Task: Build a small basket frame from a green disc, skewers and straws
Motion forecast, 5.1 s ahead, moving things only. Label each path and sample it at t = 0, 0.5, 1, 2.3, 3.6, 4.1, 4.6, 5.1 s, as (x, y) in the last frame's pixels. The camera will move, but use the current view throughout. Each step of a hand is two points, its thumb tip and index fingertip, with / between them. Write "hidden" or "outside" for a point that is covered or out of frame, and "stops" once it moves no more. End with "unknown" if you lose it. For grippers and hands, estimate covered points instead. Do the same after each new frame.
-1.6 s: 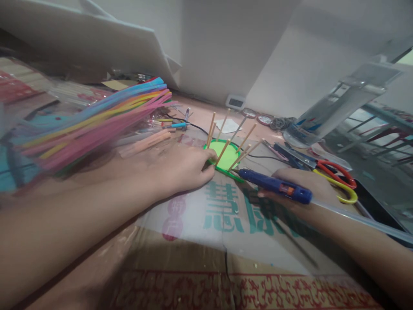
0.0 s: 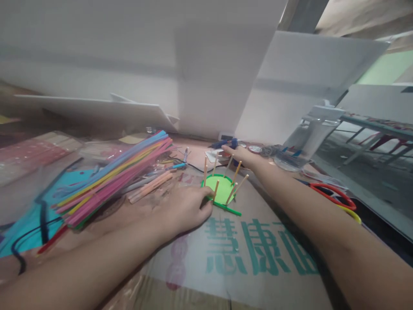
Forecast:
left hand: (209, 203)/(213, 200) (209, 203)/(212, 200) (210, 205)/(211, 199) (211, 203)/(209, 197) (211, 204)/(212, 201) (216, 205)/(214, 201) (209, 203)/(205, 200) (211, 203)/(204, 197)

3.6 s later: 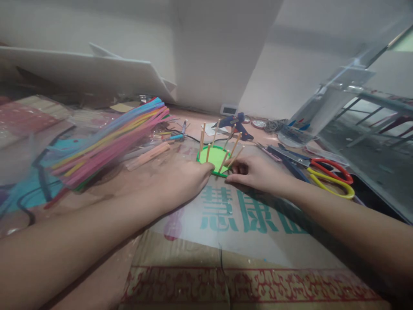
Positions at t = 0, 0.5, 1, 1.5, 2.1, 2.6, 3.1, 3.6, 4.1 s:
left hand: (208, 173)/(209, 172) (214, 175)/(211, 172) (206, 173)/(202, 170) (208, 173)/(202, 168) (208, 173)/(201, 165) (210, 173)/(211, 171) stops
right hand: (225, 178)/(230, 174) (226, 174)/(222, 169) (229, 181)/(233, 177) (227, 177)/(230, 162) (227, 182)/(227, 170) (227, 182)/(232, 171) unknown

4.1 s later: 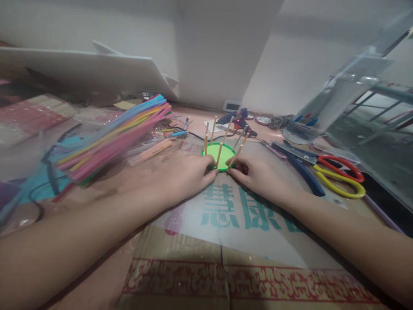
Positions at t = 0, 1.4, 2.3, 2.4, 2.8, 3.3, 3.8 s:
short wooden skewer: (219, 156) (219, 156) (219, 156) (219, 156) (219, 156) (202, 186) (211, 173)
left hand: (216, 172)/(212, 169) (212, 170)/(214, 168) (214, 171)/(211, 171) (213, 171)/(212, 170) (211, 171)/(212, 169) (209, 171)/(209, 171) (209, 178)/(200, 183)
right hand: (230, 171)/(228, 169) (230, 171)/(226, 169) (230, 171)/(227, 170) (229, 171)/(227, 169) (237, 166)/(244, 160) (232, 143)/(226, 139) (248, 130)/(249, 124)

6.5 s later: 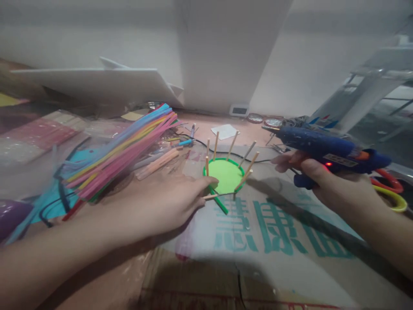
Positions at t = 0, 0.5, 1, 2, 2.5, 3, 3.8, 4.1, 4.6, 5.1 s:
blue hot glue gun: (326, 151) (259, 125) (252, 124) stops
short wooden skewer: (210, 197) (208, 189) (209, 189) (196, 213) (224, 272) (291, 194) (207, 190) (214, 192) stops
left hand: (203, 198)/(212, 184) (206, 189)/(197, 196) (207, 190)/(199, 198) (209, 197)/(210, 189) (195, 192)/(213, 185) (234, 210)/(288, 202) (207, 191)/(209, 190) (207, 193)/(217, 185) stops
right hand: (294, 158)/(280, 160) (251, 134)/(254, 135) (273, 136)/(277, 131) (211, 214)/(206, 210) (239, 282)/(220, 259) (289, 179)/(290, 203) (244, 211)/(228, 201) (237, 198)/(222, 192) (254, 221)/(244, 227) (237, 214)/(228, 206)

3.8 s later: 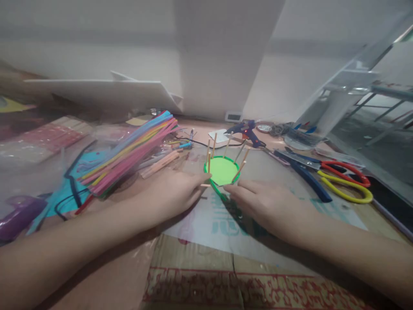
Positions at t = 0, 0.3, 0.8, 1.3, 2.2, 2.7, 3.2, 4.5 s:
short wooden skewer: (205, 185) (212, 188) stops
left hand: (205, 186)/(207, 186) (205, 188)/(214, 183) (205, 190)/(215, 181) (207, 190)/(217, 182) (206, 190)/(216, 181) (206, 189)/(215, 180) (206, 190)/(215, 182) (207, 191)/(215, 184)
right hand: (237, 202)/(224, 195) (231, 193)/(219, 188) (245, 211)/(237, 216) (231, 205)/(223, 199) (230, 200)/(221, 193) (238, 205)/(233, 208) (230, 191)/(222, 188) (247, 214)/(267, 228)

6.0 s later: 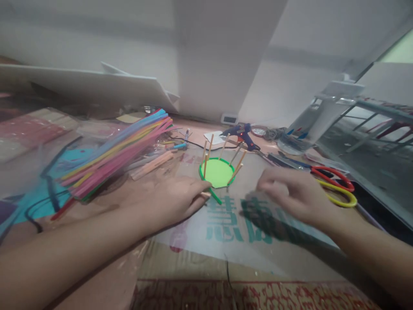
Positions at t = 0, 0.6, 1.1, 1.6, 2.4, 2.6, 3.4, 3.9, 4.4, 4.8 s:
blue hot glue gun: (239, 131) (239, 131) (239, 131) (239, 131) (239, 131) (239, 131) (252, 120) (305, 154) (288, 172) (295, 176)
short wooden skewer: (205, 195) (209, 221) (203, 189) (205, 191) (205, 189) (208, 187) (206, 167) (207, 171) (209, 170) hidden
left hand: (206, 196)/(208, 193) (211, 217)/(221, 214) (206, 193)/(206, 189) (202, 192)/(210, 184) (205, 194)/(208, 180) (208, 188)/(205, 190) (204, 169)/(210, 169) (208, 172)/(209, 176) (201, 169)/(211, 173) (205, 169)/(195, 186)
right hand: (259, 181)/(258, 192) (232, 201)/(221, 189) (233, 199)/(222, 190) (229, 195)/(220, 192) (371, 250)/(355, 267) (292, 174)/(286, 182) (248, 131)/(249, 131) (276, 166)/(269, 173) (265, 187)/(259, 190) (272, 192)/(263, 193)

